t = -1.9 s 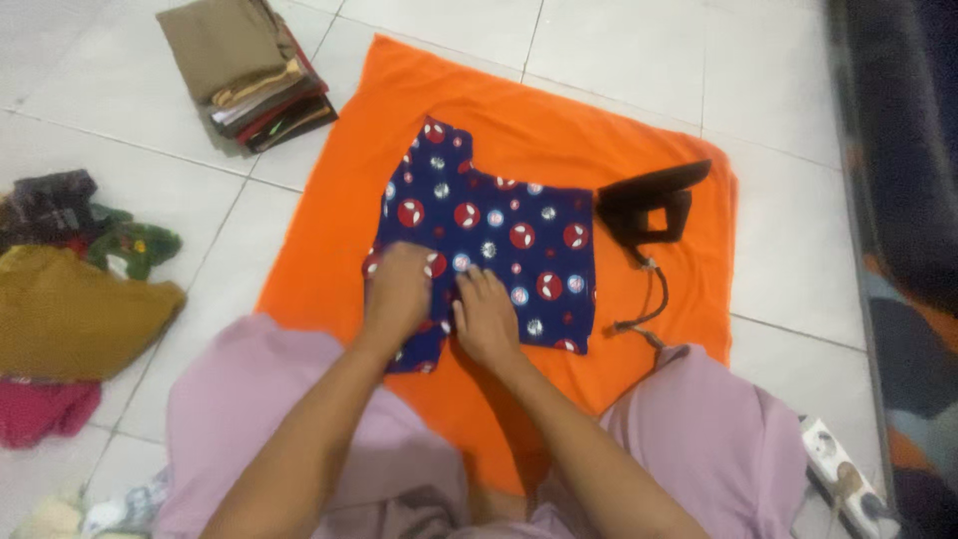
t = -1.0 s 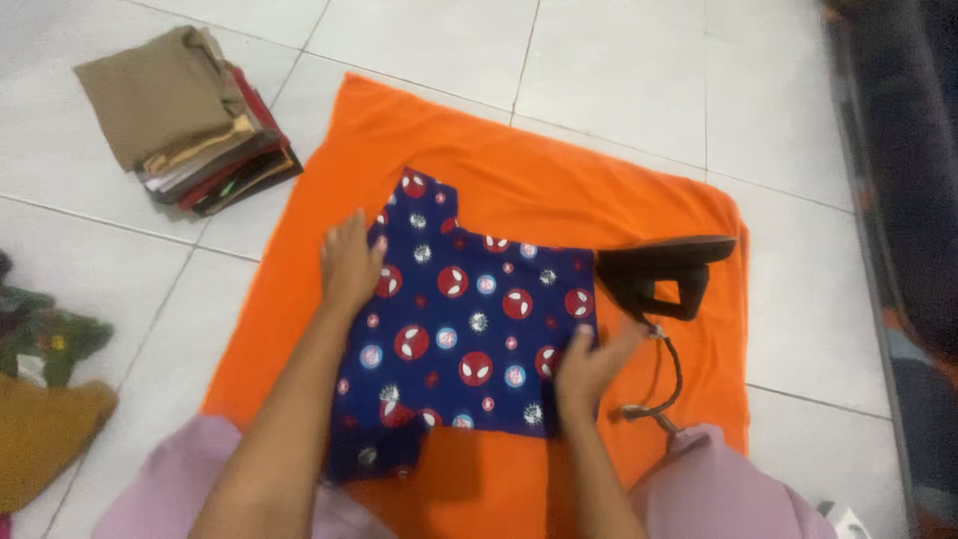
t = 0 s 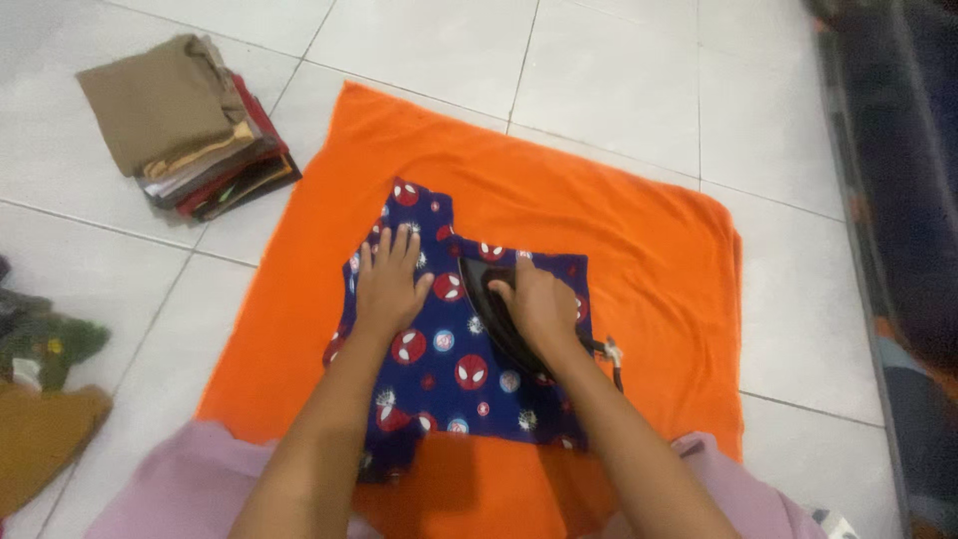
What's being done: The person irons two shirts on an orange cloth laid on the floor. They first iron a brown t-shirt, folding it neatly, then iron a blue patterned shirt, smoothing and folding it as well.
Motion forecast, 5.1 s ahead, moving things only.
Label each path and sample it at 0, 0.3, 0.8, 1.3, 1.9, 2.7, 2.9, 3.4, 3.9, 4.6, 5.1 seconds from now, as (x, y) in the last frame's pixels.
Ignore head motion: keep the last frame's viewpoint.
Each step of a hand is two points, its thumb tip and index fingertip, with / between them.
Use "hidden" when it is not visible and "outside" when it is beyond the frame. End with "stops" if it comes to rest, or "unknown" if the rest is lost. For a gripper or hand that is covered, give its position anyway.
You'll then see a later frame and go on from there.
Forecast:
blue Spider-Man patterned shirt: (457, 335) (457, 335) (457, 335) (457, 335) (459, 344) (470, 335) (470, 324) (471, 296) (468, 302) (476, 354) (475, 360)
black clothes iron: (506, 314) (559, 311) (649, 343) (522, 379) (687, 306) (692, 320) stops
left hand: (430, 276)/(412, 232) (429, 274)/(412, 231) (403, 282)/(395, 239) (409, 341)/(384, 294) (399, 448)/(388, 387) (361, 425)/(366, 416) (377, 330)/(379, 332) (382, 302)/(380, 289) (355, 347)/(340, 320) (387, 361)/(386, 333) (478, 436)/(484, 380)
right hand: (493, 285)/(524, 277) (550, 281)/(581, 276) (631, 306)/(666, 315) (513, 359)/(545, 351) (695, 340)/(694, 341) (566, 445)/(564, 424) (576, 374)/(577, 373) (585, 355)/(588, 347) (591, 356)/(592, 337) (590, 399)/(588, 390) (484, 430)/(489, 381)

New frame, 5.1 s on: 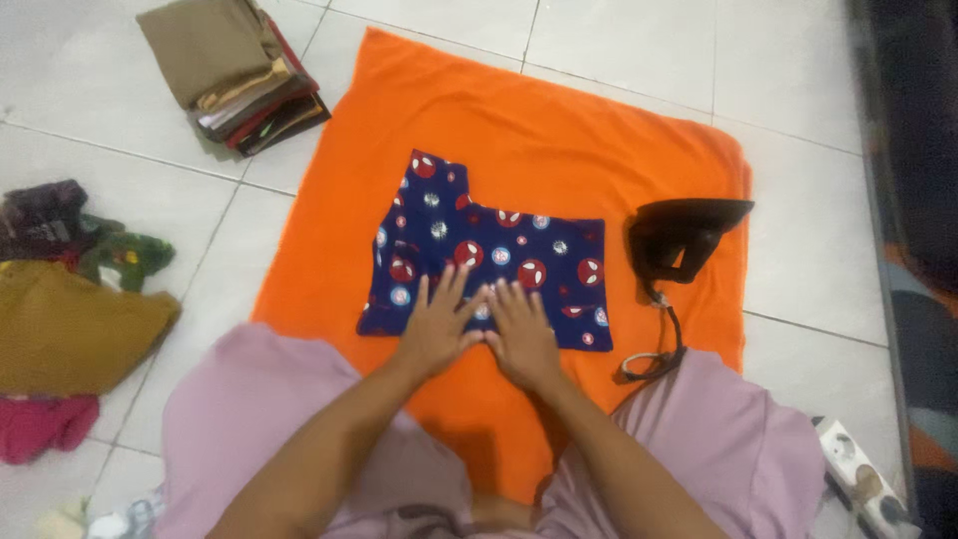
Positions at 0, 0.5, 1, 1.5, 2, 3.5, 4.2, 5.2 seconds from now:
blue Spider-Man patterned shirt: (479, 269) (474, 267) (481, 265) (479, 260) (480, 271) (481, 276) (463, 277) (421, 272)
left hand: (483, 334)/(487, 284) (409, 271)/(408, 259) (396, 235)/(380, 213) (391, 206)/(364, 217) (404, 214)/(401, 189) (460, 274)/(450, 230) (407, 242)/(419, 244) (468, 280)/(457, 239)
right hand: (488, 331)/(492, 289) (457, 277)/(459, 252) (515, 238)/(519, 225) (561, 224)/(555, 207) (584, 237)/(583, 231) (492, 268)/(504, 233) (534, 246)/(552, 250) (433, 283)/(451, 241)

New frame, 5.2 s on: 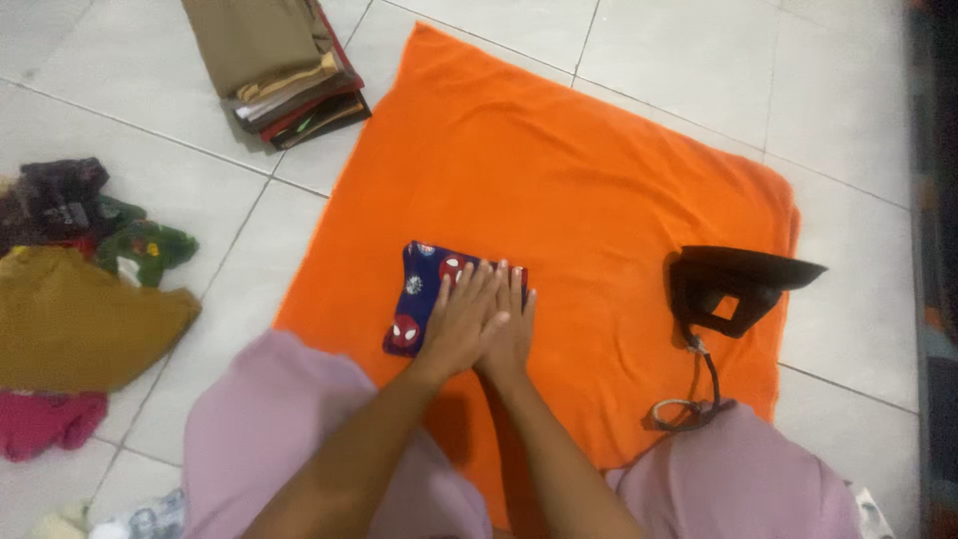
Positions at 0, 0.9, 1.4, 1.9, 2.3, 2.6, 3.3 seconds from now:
black clothes iron: (737, 287) (743, 281) (532, 342) (573, 330) (551, 339) (510, 328) (539, 304)
left hand: (504, 315)/(496, 270) (496, 304)/(495, 259) (472, 287)/(460, 249) (465, 289)/(452, 248) (461, 289)/(447, 249) (433, 276)/(425, 239) (420, 269)/(410, 231)
right hand: (465, 312)/(489, 270) (708, 308)/(735, 308) (536, 301)/(558, 312) (582, 288)/(592, 306) (553, 288)/(580, 298) (512, 281)/(543, 284) (563, 248)/(562, 259)

